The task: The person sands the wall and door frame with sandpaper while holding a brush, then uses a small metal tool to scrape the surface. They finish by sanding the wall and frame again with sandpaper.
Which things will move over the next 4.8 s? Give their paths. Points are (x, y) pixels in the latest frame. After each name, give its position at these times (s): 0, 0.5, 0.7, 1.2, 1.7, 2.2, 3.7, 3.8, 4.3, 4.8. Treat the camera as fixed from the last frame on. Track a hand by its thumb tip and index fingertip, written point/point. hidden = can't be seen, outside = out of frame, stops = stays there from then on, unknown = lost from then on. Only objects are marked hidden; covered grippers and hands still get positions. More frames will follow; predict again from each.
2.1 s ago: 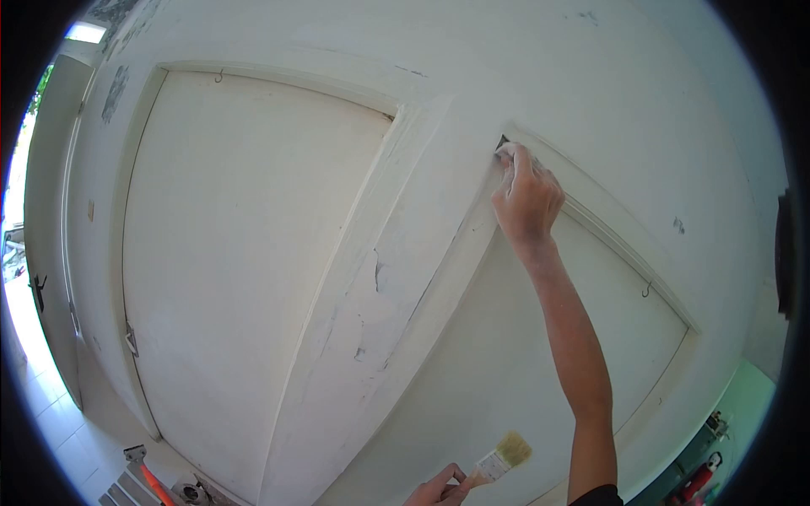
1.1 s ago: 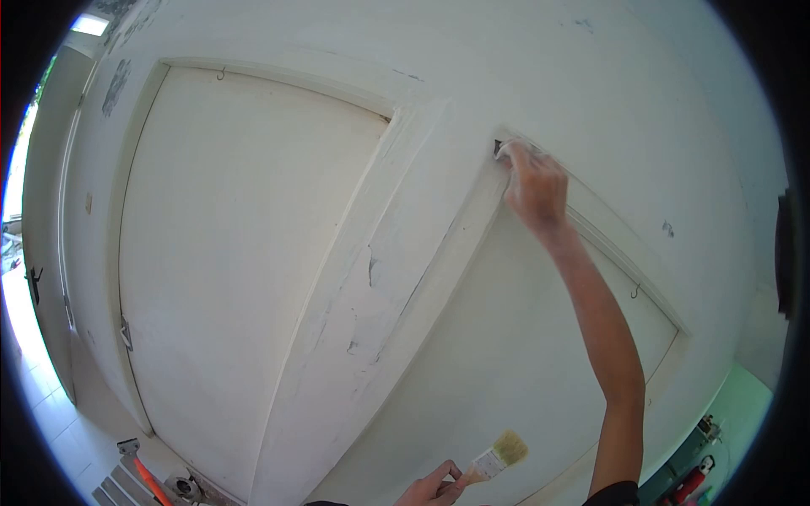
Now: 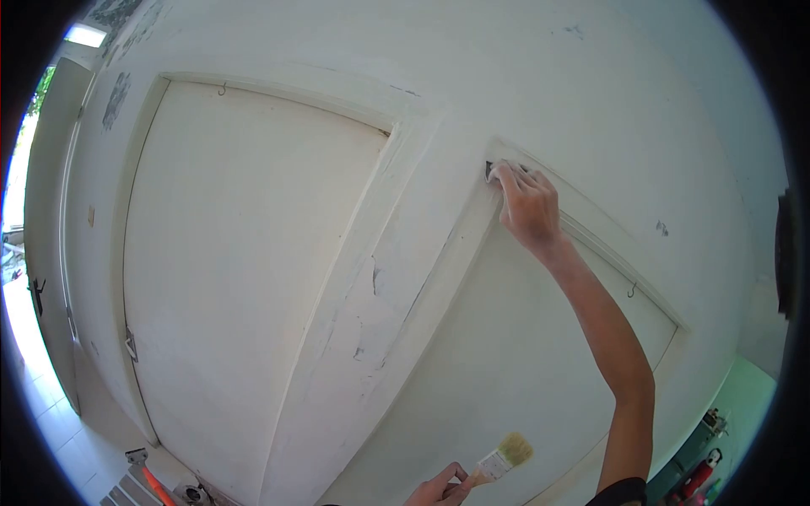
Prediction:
folded gray sandpaper: (495, 171) (494, 167) (501, 160) (502, 177) (502, 175) (496, 171) (536, 360) (539, 360) stops
paintbrush with yellow bristles: (495, 464) (495, 466) (494, 464) (489, 461) (498, 464) (501, 460) (513, 153) (487, 131) (466, 128) (476, 154)
left hand: (472, 478)/(463, 485) (471, 481)/(465, 485) (472, 480)/(463, 485) (466, 475)/(459, 481) (476, 476)/(467, 482) (477, 476)/(471, 479) (485, 146)/(499, 142) (462, 130)/(475, 121) (446, 133)/(455, 119) (452, 150)/(464, 143)
right hand: (514, 183)/(502, 173) (512, 180)/(503, 171) (517, 181)/(507, 171) (518, 186)/(509, 176) (525, 184)/(513, 175) (520, 181)/(506, 172) (537, 369)/(541, 365) (541, 369)/(544, 365) stops

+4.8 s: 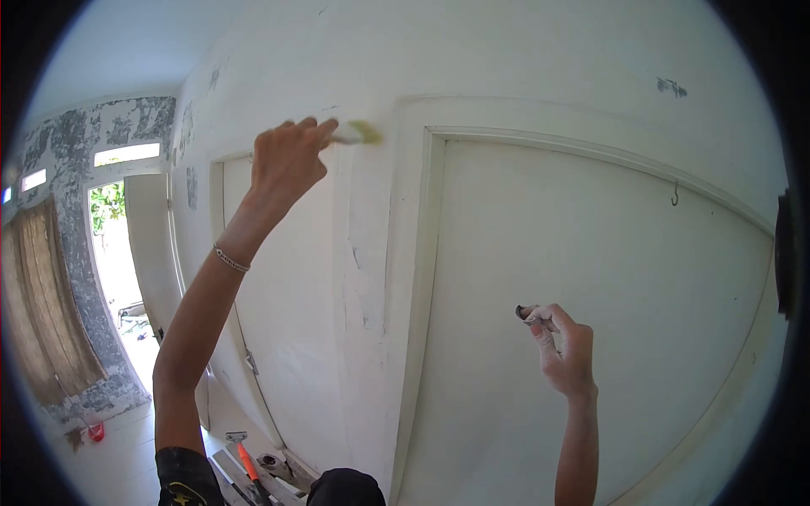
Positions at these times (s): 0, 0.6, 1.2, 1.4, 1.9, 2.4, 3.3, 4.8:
folded gray sandpaper: (532, 316) (525, 314) (530, 315) (527, 317) (478, 296) (410, 116) (409, 214) (401, 280)
paintbrush with yellow bristles: (344, 133) (377, 120) (362, 161) (375, 108) (356, 313) (396, 409) (402, 415) (403, 422)
left hand: (318, 144)/(326, 133) (341, 121)/(352, 118) (333, 160)/(341, 158) (346, 117)/(350, 110) (324, 331)/(319, 329) (385, 430)/(385, 435) (386, 441)/(390, 429) (389, 445)/(390, 441)
right hand: (539, 324)/(535, 320) (532, 322)/(527, 318) (538, 324)/(533, 317) (536, 325)/(529, 316) (490, 307)/(478, 294) (419, 140)/(402, 122) (408, 229)/(392, 222) (385, 299)/(383, 293)

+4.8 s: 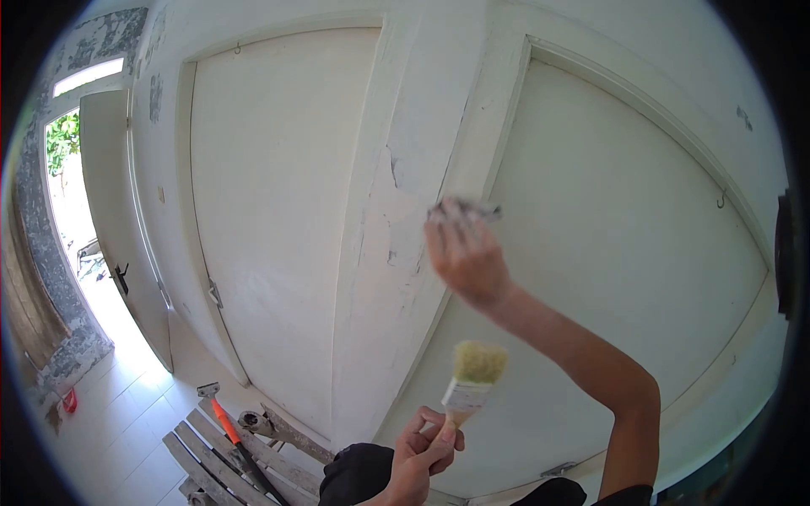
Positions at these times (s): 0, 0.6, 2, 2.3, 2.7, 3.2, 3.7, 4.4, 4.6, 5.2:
folded gray sandpaper: (463, 210) (433, 269) (383, 366) (414, 389) (412, 376) (444, 391) (442, 384) (448, 93) (473, 105) (468, 142)
paintbrush with yellow bristles: (466, 395) (449, 393) (305, 371) (307, 463) hidden hidden hidden hidden hidden hidden
left hand: (451, 425)/(450, 420) (437, 426)/(433, 424) (292, 384)/(294, 403) (300, 474)/(296, 481) (305, 475)/(298, 472) (349, 390)/(349, 383) (442, 402)/(428, 389) (443, 110)/(442, 95) (468, 116)/(468, 104) (465, 158)/(460, 145)
right hand: (439, 232)/(437, 225) (414, 292)/(408, 280) (399, 344)/(391, 347) (429, 372)/(419, 370) (428, 377)/(421, 370) (462, 375)/(456, 369) (468, 373)/(448, 373) (458, 360)/(451, 360) (462, 359)/(457, 359) (476, 357)/(469, 358)

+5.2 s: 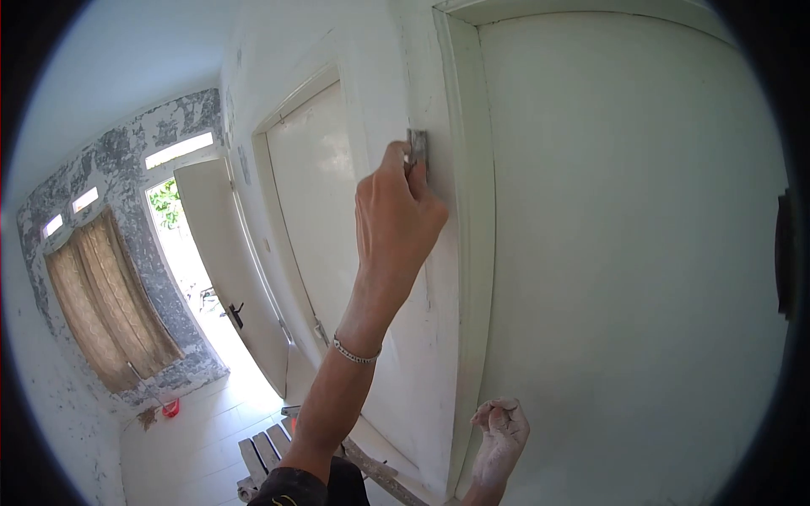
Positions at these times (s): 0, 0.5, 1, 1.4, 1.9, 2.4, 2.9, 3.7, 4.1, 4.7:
folded gray sandpaper: (416, 151) (419, 163) (421, 223) (416, 165) (420, 213) (422, 246) (418, 183) (428, 279) (426, 278) (426, 262)
left hand: (415, 170)/(411, 157) (416, 180)/(414, 165) (416, 234)/(418, 217) (410, 176)/(411, 165) (414, 226)/(416, 213) (410, 260)/(413, 247) (410, 201)/(412, 185) (418, 293)/(423, 279) (411, 284)/(417, 270) (411, 274)/(417, 261)
right hand: (497, 405)/(493, 405) (497, 410)/(494, 410) (506, 411)/(502, 409) (508, 410)/(504, 409) (513, 412)/(509, 410) (512, 413)/(510, 410) (502, 413)/(498, 411) stops

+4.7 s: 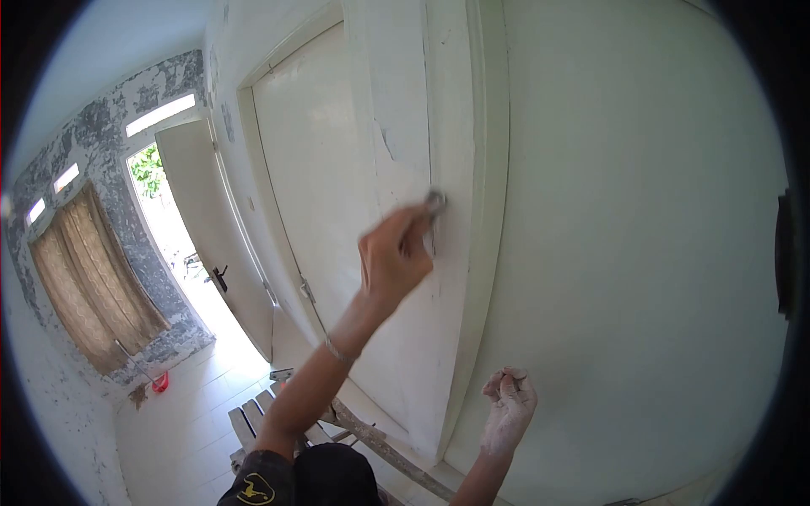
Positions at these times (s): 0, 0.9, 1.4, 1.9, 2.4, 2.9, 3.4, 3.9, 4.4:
folded gray sandpaper: (434, 205) (435, 257) (434, 275) (438, 272) (438, 265) (438, 283) (447, 310) (441, 271) (442, 273)
left hand: (417, 218)/(425, 204) (417, 272)/(429, 260) (415, 286)/(426, 276) (422, 287)/(430, 273) (423, 280)/(429, 268) (428, 296)/(432, 286) (433, 319)/(439, 302) (427, 289)/(432, 276) (428, 287)/(434, 272)
right hand: (509, 374)/(504, 373) (500, 372)/(496, 371) (499, 372)/(494, 370) (497, 373)/(494, 372) (494, 376)/(491, 374) (487, 378)/(483, 376) (480, 381)/(477, 378) stops

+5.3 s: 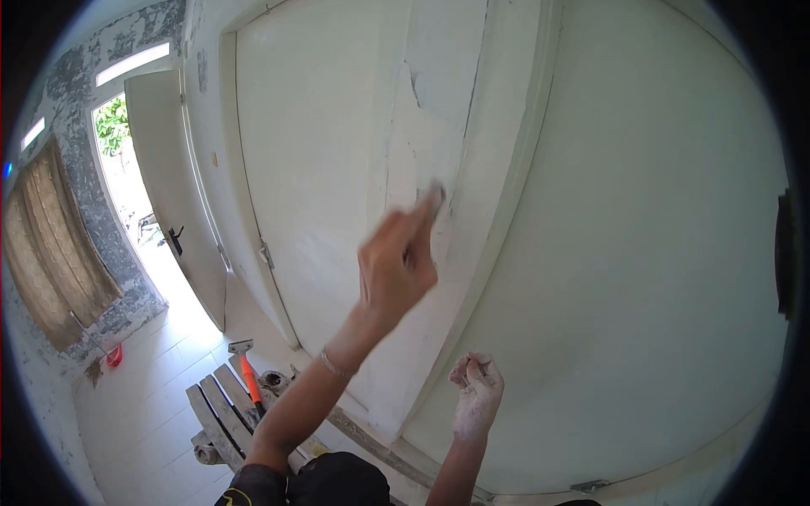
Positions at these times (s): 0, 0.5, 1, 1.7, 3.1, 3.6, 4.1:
folded gray sandpaper: (435, 197) (445, 288) (452, 289) (423, 364) (378, 388) (450, 262) (432, 338)
left hand: (417, 224)/(432, 193) (433, 301)/(441, 287) (431, 304)/(446, 288) (415, 360)/(419, 353) (365, 387)/(368, 376) (322, 82)/(321, 80) (336, 100)/(356, 105)
right hand: (474, 360)/(468, 357) (489, 364)/(484, 361) (485, 365)/(482, 362) (464, 355)/(442, 355) (380, 386)/(382, 384) (444, 284)/(437, 276) (423, 356)/(413, 346)

